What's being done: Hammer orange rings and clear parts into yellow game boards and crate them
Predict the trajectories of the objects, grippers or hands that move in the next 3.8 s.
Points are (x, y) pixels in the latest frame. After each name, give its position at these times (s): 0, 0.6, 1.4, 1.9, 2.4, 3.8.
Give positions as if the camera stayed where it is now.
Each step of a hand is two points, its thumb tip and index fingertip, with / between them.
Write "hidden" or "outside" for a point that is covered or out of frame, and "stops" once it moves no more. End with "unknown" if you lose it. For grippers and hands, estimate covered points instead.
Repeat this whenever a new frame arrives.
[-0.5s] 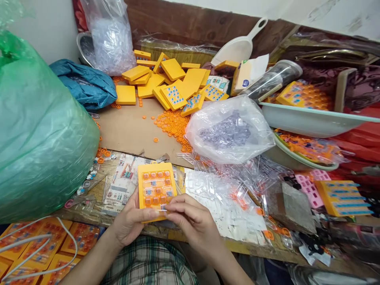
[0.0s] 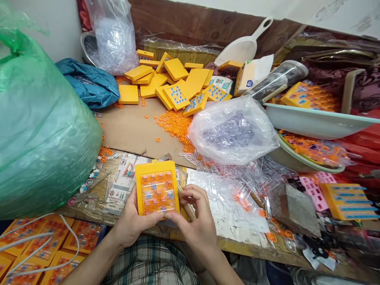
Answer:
yellow game board: (157, 191) (155, 194) (114, 186) stops
yellow game board: (176, 95) (176, 95) (176, 95) (185, 96) (181, 101) (168, 199)
wooden-handled hammer: (181, 198) (181, 198) (181, 198) (181, 198) (180, 174) (225, 213)
left hand: (166, 211)/(155, 187) (159, 211)/(147, 189) (170, 124)/(164, 116) (184, 108)/(178, 85) (187, 98)/(178, 85) (163, 141)/(166, 141)
right hand: (168, 208)/(179, 193) (161, 210)/(169, 187) unknown

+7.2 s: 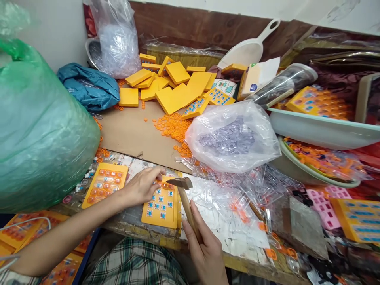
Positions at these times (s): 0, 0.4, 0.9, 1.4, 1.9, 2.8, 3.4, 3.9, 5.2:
wooden-handled hammer: (186, 206) (176, 203) (198, 205) (194, 207) (175, 202) (205, 206) (204, 212) (203, 213) (208, 214)
left hand: (158, 183)/(164, 175) (155, 184)/(163, 171) (176, 152)/(179, 154) (159, 169)/(168, 159) (152, 184)/(160, 165) (179, 148)/(184, 149) (178, 147)/(182, 145) (173, 152)/(176, 153) (173, 143)/(178, 142)
right hand: (187, 223)/(190, 200) (181, 222)/(180, 199) (193, 216)/(199, 202) (190, 220)/(196, 202) (178, 220)/(177, 197) (200, 215)/(209, 201) (198, 213)/(209, 200) (197, 213)/(207, 199) (202, 224)/(212, 208)

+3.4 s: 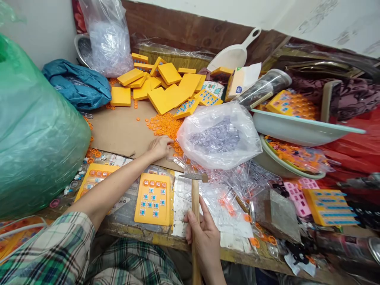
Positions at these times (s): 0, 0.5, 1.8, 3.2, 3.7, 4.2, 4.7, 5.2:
wooden-handled hammer: (195, 207) (195, 208) (199, 209) (171, 215) (176, 213) (179, 220) (194, 215) (170, 221)
left hand: (170, 146)/(175, 144) (166, 151)/(169, 152) (166, 142)/(170, 141) (150, 197)/(159, 183) (150, 197)/(157, 182) (149, 178)/(157, 170) (156, 138)/(161, 137) (138, 205)/(145, 193)
right hand: (189, 208)/(199, 195) (189, 208)/(198, 194) (193, 219)/(202, 203) (179, 241)/(177, 215) (182, 239)/(181, 213) (179, 241)/(181, 216) (187, 230)/(196, 212) (175, 245)/(175, 221)

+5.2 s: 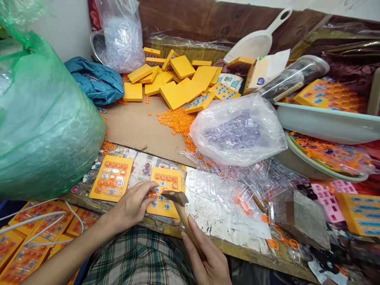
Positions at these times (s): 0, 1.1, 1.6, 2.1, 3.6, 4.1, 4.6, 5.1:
wooden-handled hammer: (183, 215) (191, 204) (198, 207) (192, 217) (206, 209) (192, 219) (214, 208) (209, 212)
left hand: (151, 198)/(157, 187) (164, 149)/(169, 144) (174, 150)/(178, 147) (168, 196)/(173, 188) (175, 199)/(181, 191) (172, 198)/(180, 186) (171, 134)/(175, 135) (170, 176)/(174, 168)
right hand: (188, 239)/(188, 215) (188, 221)/(192, 203) (192, 222)/(200, 205) (201, 243)/(199, 219) (203, 232)/(208, 210) (202, 248)/(199, 222) (206, 219)/(216, 205) (204, 228)/(211, 210)

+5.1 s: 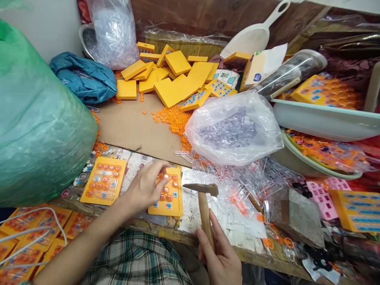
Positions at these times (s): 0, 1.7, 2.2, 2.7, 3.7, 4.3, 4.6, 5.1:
yellow game board: (166, 192) (166, 192) (166, 192) (166, 192) (166, 192) (165, 192) (163, 195) (153, 202)
wooden-handled hammer: (204, 212) (212, 202) (212, 204) (211, 204) (177, 212) (193, 201) (188, 202) (181, 203)
right hand: (199, 229)/(206, 210) (205, 211)/(213, 197) (205, 211)/(212, 197) (204, 210)/(212, 196) (183, 235)/(182, 210) (189, 203)/(195, 186) (184, 197)/(188, 183) (205, 145)/(202, 137)

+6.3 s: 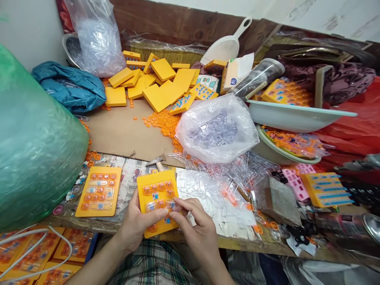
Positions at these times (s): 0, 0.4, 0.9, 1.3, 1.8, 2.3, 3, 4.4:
yellow game board: (159, 202) (158, 202) (153, 194) (155, 200) (155, 205) (156, 204) (157, 208) (154, 194)
clear plastic strip: hidden hidden hidden hidden (172, 155) (164, 183) (156, 202) hidden
left hand: (168, 209)/(156, 187) (168, 208)/(152, 194) (158, 192)/(150, 181) (153, 185)/(153, 183) (152, 185)/(154, 185) (147, 185)/(154, 181) (157, 196)/(155, 188) (153, 211)/(150, 180)
right hand: (174, 211)/(173, 200) (170, 209)/(180, 204) (173, 162)/(176, 155) (157, 132)/(148, 122) (185, 161)/(174, 156) (171, 181)/(166, 172) (159, 200)/(161, 199) (176, 199)/(172, 190)

